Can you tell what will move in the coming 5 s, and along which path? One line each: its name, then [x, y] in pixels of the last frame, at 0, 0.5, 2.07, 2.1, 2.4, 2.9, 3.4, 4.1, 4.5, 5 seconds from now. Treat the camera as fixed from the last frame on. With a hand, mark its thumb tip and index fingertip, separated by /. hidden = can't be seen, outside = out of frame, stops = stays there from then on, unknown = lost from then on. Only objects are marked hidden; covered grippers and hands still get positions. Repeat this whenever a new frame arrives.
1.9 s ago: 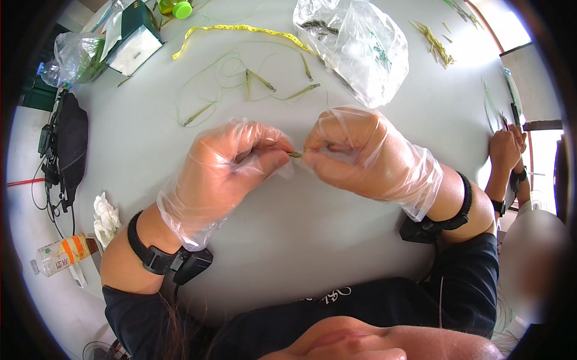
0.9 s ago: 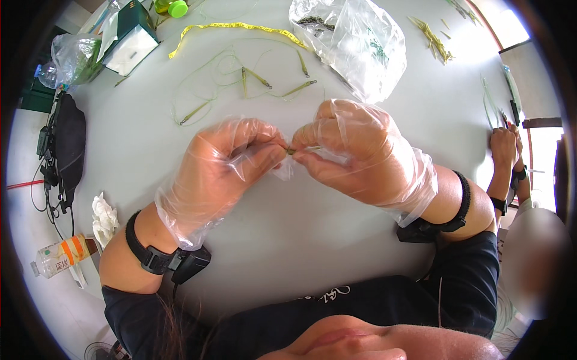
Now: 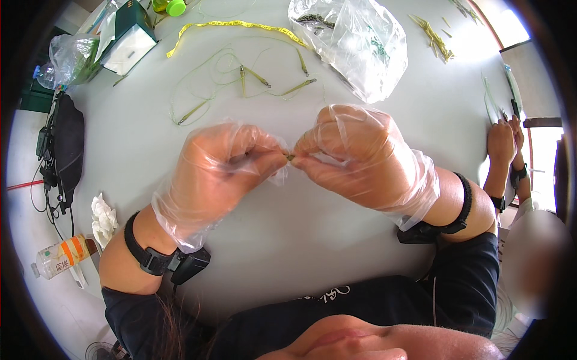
green grass strand bundle with metal clasp: [291, 157] [291, 159] [289, 152] [290, 152] [290, 154] [292, 157] [294, 160] [223, 95] [202, 79] [190, 67]
left hand: [268, 162]/[270, 158] [270, 165]/[272, 160] [268, 159]/[268, 149] [271, 160]/[269, 149] [265, 161]/[268, 152] [268, 164]/[272, 157] [287, 171]/[286, 164] [202, 94]/[209, 104] [182, 85]/[191, 94] [171, 79]/[188, 91]
right hand: [311, 162]/[310, 154] [310, 164]/[309, 156] [314, 156]/[314, 147] [314, 156]/[314, 147] [313, 158]/[313, 149] [309, 159]/[302, 151] [308, 163]/[299, 154] [317, 196]/[296, 181] [406, 85]/[404, 71] [440, 83]/[472, 30]

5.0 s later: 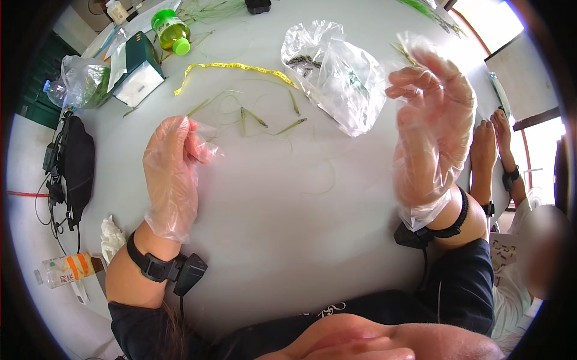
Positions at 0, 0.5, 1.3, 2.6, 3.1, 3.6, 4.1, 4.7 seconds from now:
green grass strand bundle with metal clasp: [197, 108] [231, 137] [283, 184] [286, 193] [287, 198] [288, 188] [296, 178] [290, 178]
left hand: [182, 118]/[196, 129] [210, 133]/[216, 151] [262, 192]/[266, 186] [280, 205]/[279, 204] [280, 207]/[279, 206] [275, 198]/[280, 196] [270, 191]/[273, 193] [275, 188]/[279, 177]
right hand: [407, 114]/[434, 59] [331, 158]/[322, 154] [308, 193]/[304, 185] [302, 199]/[289, 187] [301, 197]/[296, 192] [306, 192]/[298, 183] [309, 181]/[302, 174] [305, 182]/[298, 170]

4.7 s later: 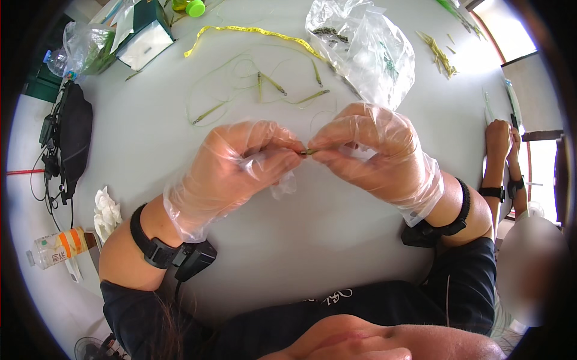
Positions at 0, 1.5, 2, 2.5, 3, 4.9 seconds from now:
green grass strand bundle with metal clasp: [311, 151] [306, 156] [307, 164] [307, 162] [310, 158] [302, 165]
left hand: [292, 162]/[297, 150] [292, 166]/[292, 161] [295, 176]/[295, 169] [280, 166]/[283, 161] [288, 162]/[286, 159] [293, 176]/[291, 168]
right hand: [326, 157]/[321, 143] [326, 162]/[316, 151] [326, 164]/[314, 157] [327, 164]/[315, 156] [326, 163]/[313, 154] [319, 170]/[315, 162]

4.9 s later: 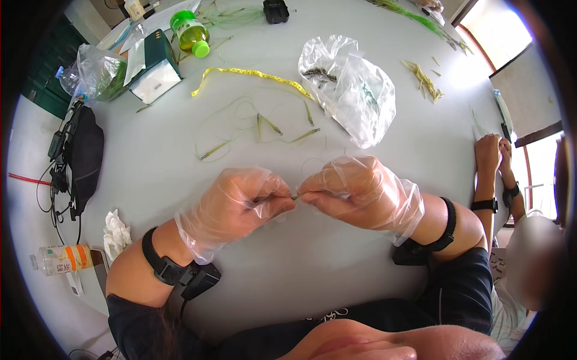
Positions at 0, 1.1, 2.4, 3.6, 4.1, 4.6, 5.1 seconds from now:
green grass strand bundle with metal clasp: [297, 197] [295, 184] [290, 166] [299, 187] [297, 190] [295, 198] [298, 193]
left hand: [289, 206]/[287, 199] [279, 193]/[277, 190] [272, 176]/[272, 176] [285, 202]/[282, 194] [283, 202]/[280, 194] [289, 206]/[290, 196] [285, 205]/[286, 199]
right hand: [311, 201]/[308, 194] [315, 191]/[311, 183] [330, 165]/[320, 146] [320, 185]/[316, 176] [321, 187]/[316, 178] [319, 199]/[314, 187] [319, 191]/[315, 182]

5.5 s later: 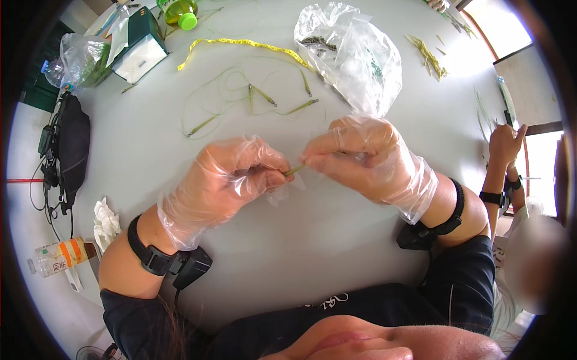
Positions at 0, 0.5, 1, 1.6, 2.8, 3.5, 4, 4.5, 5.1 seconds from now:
green grass strand bundle with metal clasp: [294, 170] [295, 180] [269, 121] [234, 94] [265, 126] [290, 165] [287, 152] [277, 146] [286, 156]
left hand: [280, 183]/[281, 177] [283, 186]/[285, 178] [252, 127]/[255, 122] [222, 110]/[224, 102] [247, 136]/[248, 126] [275, 177]/[273, 169] [270, 162]/[268, 160] [262, 154]/[261, 149] [270, 158]/[267, 156]
right hand: [320, 164]/[314, 159] [315, 181]/[306, 176] [316, 168]/[310, 165] [317, 196]/[309, 184] [328, 218]/[324, 179] [316, 165]/[311, 157] [328, 123]/[319, 121] [317, 172]/[309, 175] [310, 157]/[332, 175]

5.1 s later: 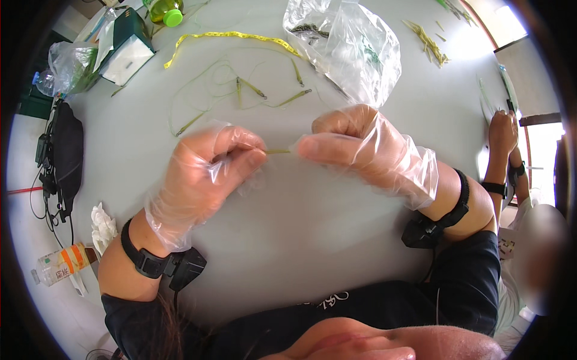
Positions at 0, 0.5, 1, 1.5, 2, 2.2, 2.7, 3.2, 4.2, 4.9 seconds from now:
green grass strand bundle with metal clasp: [277, 151] [280, 158] [255, 141] [245, 131] [235, 119] [231, 115] [212, 90] [260, 143] [241, 117] [261, 133]
left hand: [260, 154]/[257, 153] [264, 173]/[260, 168] [236, 152]/[239, 151] [228, 138]/[229, 149] [217, 127]/[222, 134] [213, 120]/[219, 129] [200, 111]/[208, 112] [240, 150]/[243, 151] [223, 129]/[226, 127] [242, 141]/[246, 143]
right hand: [301, 151]/[327, 169] [344, 117]/[351, 152] [349, 92]/[359, 144] [359, 204]/[346, 226] [347, 242]/[321, 246] [346, 241]/[317, 245] [332, 229]/[286, 222] [303, 148]/[278, 158] [298, 182]/[295, 189] [299, 171]/[272, 149]

